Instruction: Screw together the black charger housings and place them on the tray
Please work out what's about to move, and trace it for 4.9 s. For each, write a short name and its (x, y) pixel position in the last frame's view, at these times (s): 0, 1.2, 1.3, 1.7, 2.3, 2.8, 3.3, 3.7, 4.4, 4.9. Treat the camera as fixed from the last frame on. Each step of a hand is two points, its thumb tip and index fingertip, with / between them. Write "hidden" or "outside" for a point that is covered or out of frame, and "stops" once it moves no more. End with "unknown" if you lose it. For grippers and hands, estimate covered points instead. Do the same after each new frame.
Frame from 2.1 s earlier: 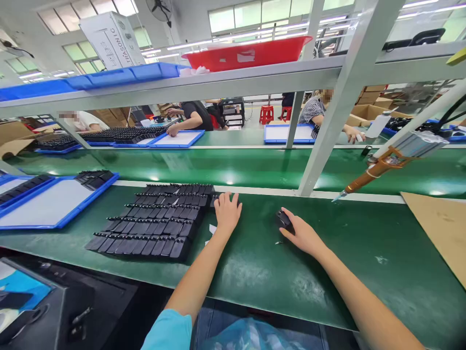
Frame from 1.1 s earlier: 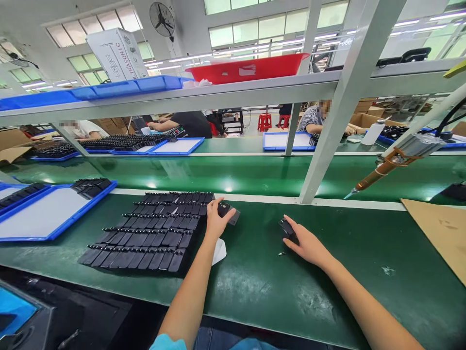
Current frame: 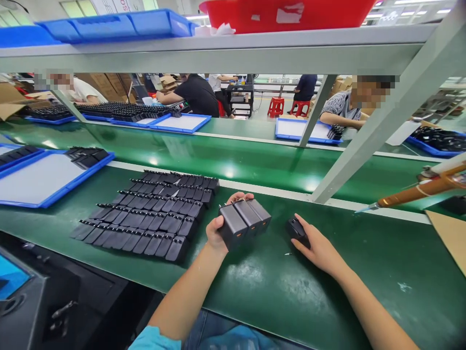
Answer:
bunch of three black chargers: (245, 221) (251, 219) (246, 210) (232, 202) (229, 198) (222, 200) stops
black charger housing: (296, 230) (296, 231) (295, 230) (296, 231) (297, 229) (263, 222) stops
black charger housing: hidden hidden hidden hidden (409, 203) (409, 203) (409, 203) (376, 201) (335, 199) (295, 242)
left hand: (220, 216)/(241, 197) (257, 217)/(251, 202) (254, 214)/(247, 201) (240, 206)/(232, 195) (234, 201)/(226, 185) (268, 232)/(267, 207) (266, 231)/(269, 214) (266, 234)/(270, 215) (269, 239)/(270, 218) (270, 236)/(268, 217)
right hand: (295, 239)/(295, 216) (295, 239)/(295, 216) (295, 239)/(295, 216) (295, 239)/(295, 215) (291, 237)/(294, 213) (337, 215)/(341, 202) (337, 188)/(347, 184) (345, 178)/(358, 175) (328, 197)/(333, 196) (280, 213)/(291, 219)

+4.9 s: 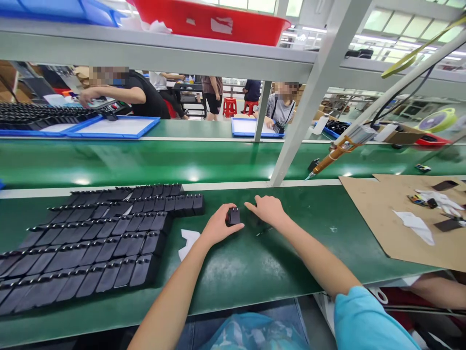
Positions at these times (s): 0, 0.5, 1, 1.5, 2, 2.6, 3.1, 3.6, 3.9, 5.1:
black charger housing: (262, 222) (254, 215) stops
gold glue dispenser with blue tip: (336, 154) (336, 154) (328, 162) (293, 160) (292, 161) (292, 162) (293, 164) (292, 164) (292, 162) (297, 160)
left hand: (242, 225)/(237, 208) (237, 216)/(234, 202) (242, 221)/(239, 205) (236, 214)/(232, 203) (236, 214)/(232, 202) (236, 215)/(233, 204) (246, 221)/(241, 207) (244, 220)/(240, 206) (238, 215)/(235, 203) (238, 216)/(237, 209)
right hand: (247, 202)/(257, 205) (337, 170)/(353, 163) (304, 172)/(308, 162) (274, 169)/(269, 166) (283, 172)/(271, 172) (284, 174)/(271, 167) (282, 181)/(268, 178) (285, 178)/(269, 167) (284, 176)/(271, 164) (282, 170)/(274, 162)

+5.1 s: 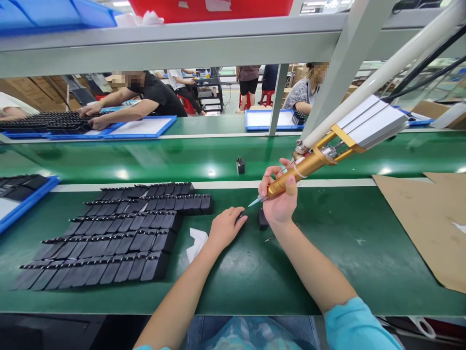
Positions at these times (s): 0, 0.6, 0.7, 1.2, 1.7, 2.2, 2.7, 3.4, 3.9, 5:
black charger housing: (240, 216) (225, 213) (223, 215) (202, 217) (186, 221) hidden hidden hidden hidden hidden
black charger housing: (240, 166) (240, 166) (240, 166) (240, 166) (240, 166) (240, 166) (192, 163) (241, 211) (238, 212) (234, 212)
left hand: (245, 218)/(245, 211) (219, 200)/(229, 191) (217, 201)/(229, 190) (202, 212)/(196, 201) (195, 220)/(187, 212) (192, 200)/(180, 192) (199, 161)/(192, 158) (239, 214)/(237, 197) (241, 218)/(238, 205) (241, 218)/(238, 207)

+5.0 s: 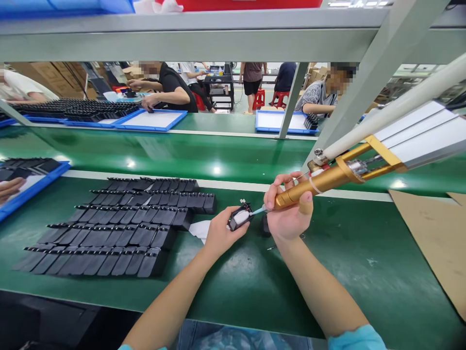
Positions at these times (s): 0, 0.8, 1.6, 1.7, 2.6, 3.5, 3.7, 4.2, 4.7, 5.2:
black charger housing: (240, 217) (249, 225) (240, 219) (241, 218) (245, 221) (246, 223) (241, 229) (228, 245) (174, 244) (174, 239)
gold glue dispenser with blue tip: (328, 179) (333, 189) (319, 182) (321, 180) (319, 180) (318, 178) (323, 178) (320, 177) (322, 176) (326, 169)
left hand: (245, 222)/(242, 211) (256, 231)/(253, 214) (250, 218)/(248, 207) (250, 217)/(249, 206) (249, 223)/(255, 207) (251, 227)/(254, 215) (251, 224)/(252, 212) (233, 239)/(233, 228) (202, 238)/(203, 224) (226, 234)/(222, 216)
right hand: (307, 191)/(293, 177) (304, 205)/(286, 197) (306, 189)/(293, 174) (305, 189)/(293, 174) (298, 187)/(291, 174) (295, 185)/(290, 175) (296, 185)/(292, 174) (295, 184)/(292, 174) (296, 183)/(293, 174) (299, 176)/(300, 167)

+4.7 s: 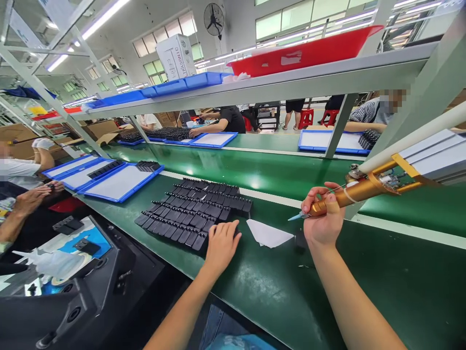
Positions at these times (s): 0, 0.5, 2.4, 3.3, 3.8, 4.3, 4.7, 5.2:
black charger housing: (301, 240) (301, 240) (282, 219) (284, 217) (285, 218) (290, 224) (287, 220) (282, 222)
gold glue dispenser with blue tip: (358, 192) (367, 186) (340, 205) (368, 190) (365, 189) (359, 194) (363, 192) (366, 189)
left hand: (239, 234)/(241, 222) (259, 236)/(258, 219) (287, 229)/(284, 208) (288, 225)/(286, 212) (289, 225)/(286, 215) (296, 232)/(293, 217) (291, 228)/(289, 216) (280, 207)/(288, 208)
right hand: (330, 195)/(328, 187) (335, 190)/(337, 183) (338, 195)/(347, 192) (349, 196)/(336, 193) (350, 197)/(336, 185) (339, 202)/(324, 198) (347, 201)/(330, 188) (348, 197)/(334, 185)

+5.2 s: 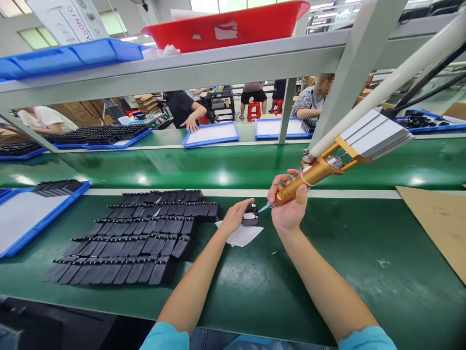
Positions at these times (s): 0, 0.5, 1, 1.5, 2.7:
black charger housing: (250, 217) (250, 216) (252, 216) (237, 211) (188, 229)
left hand: (246, 202)/(254, 201) (257, 217)/(259, 212) (257, 215)/(255, 202) (232, 197)/(244, 191) (205, 222)/(204, 209)

